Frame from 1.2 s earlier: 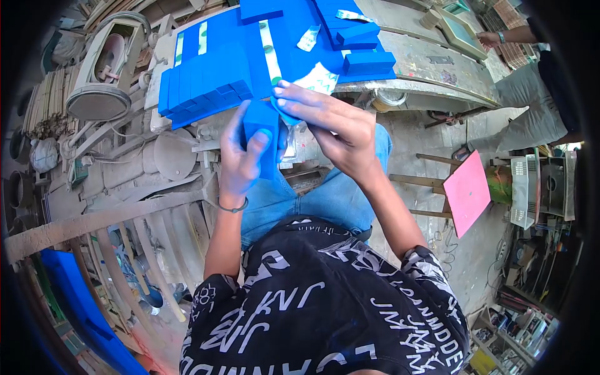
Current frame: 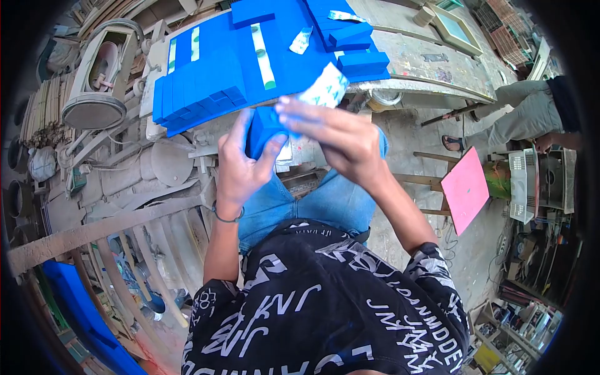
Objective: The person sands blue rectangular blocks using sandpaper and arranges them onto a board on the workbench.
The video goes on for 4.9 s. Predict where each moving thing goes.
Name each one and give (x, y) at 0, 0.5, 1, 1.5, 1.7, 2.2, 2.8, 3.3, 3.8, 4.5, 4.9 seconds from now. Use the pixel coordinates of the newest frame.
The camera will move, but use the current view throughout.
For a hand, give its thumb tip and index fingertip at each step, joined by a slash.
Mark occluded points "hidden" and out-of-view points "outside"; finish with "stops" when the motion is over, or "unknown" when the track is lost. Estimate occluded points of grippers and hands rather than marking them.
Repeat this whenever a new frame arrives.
blue rectangular block: (265, 131) (268, 130) (281, 136) (283, 137) (290, 138) (298, 136) (289, 139) (271, 125) (256, 124) (271, 124) (269, 129)
sandpaper strip with white printed backing: (319, 94) (321, 99) (320, 94) (324, 96) (328, 94) (343, 97) (339, 96) (329, 89) (315, 92) (319, 79) (322, 87)
left hand: (285, 135)/(264, 120) (292, 133)/(271, 122) (298, 140)/(279, 124) (302, 148)/(286, 121) (306, 152)/(293, 122) (316, 148)/(297, 120) (307, 146)/(283, 122) (287, 133)/(267, 100) (281, 129)/(263, 107) (283, 124)/(269, 107) (283, 130)/(270, 99)
right hand: (315, 130)/(285, 118) (316, 133)/(287, 121) (320, 131)/(290, 120) (326, 130)/(295, 123) (328, 134)/(299, 126) (337, 131)/(318, 107) (333, 135)/(308, 112) (325, 129)/(293, 107) (310, 132)/(281, 111) (318, 120)/(283, 102) (325, 133)/(290, 112)

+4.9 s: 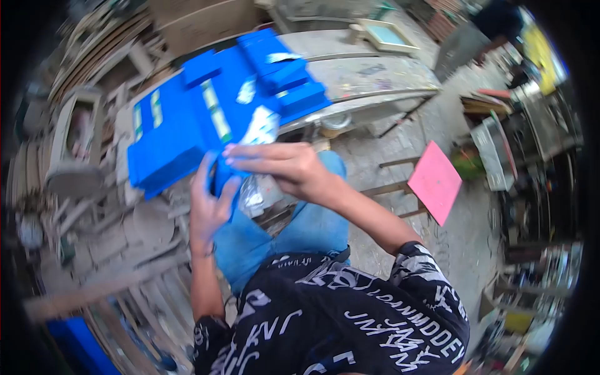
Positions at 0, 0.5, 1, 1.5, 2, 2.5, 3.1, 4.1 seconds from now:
blue rectangular block: (226, 178) (240, 182) (237, 178) (242, 172) (245, 164) (230, 164) (166, 201) (199, 122)
sandpaper strip with white printed backing: (257, 134) (283, 128) (281, 134) (283, 130) (266, 123) (266, 132) (299, 195) (246, 126)
left hand: (237, 176)/(222, 153) (250, 173)/(229, 147) (251, 170)/(232, 146) (261, 166)/(246, 139) (259, 168)/(241, 149) (247, 168)/(234, 155) (154, 181)/(156, 178) (211, 108)/(209, 100)
right hand: (270, 171)/(235, 161) (287, 170)/(259, 158) (286, 175)/(259, 160) (288, 170)/(260, 152) (272, 156)/(244, 147) (271, 155)/(241, 150) (303, 200)/(296, 189) (245, 117)/(245, 112)

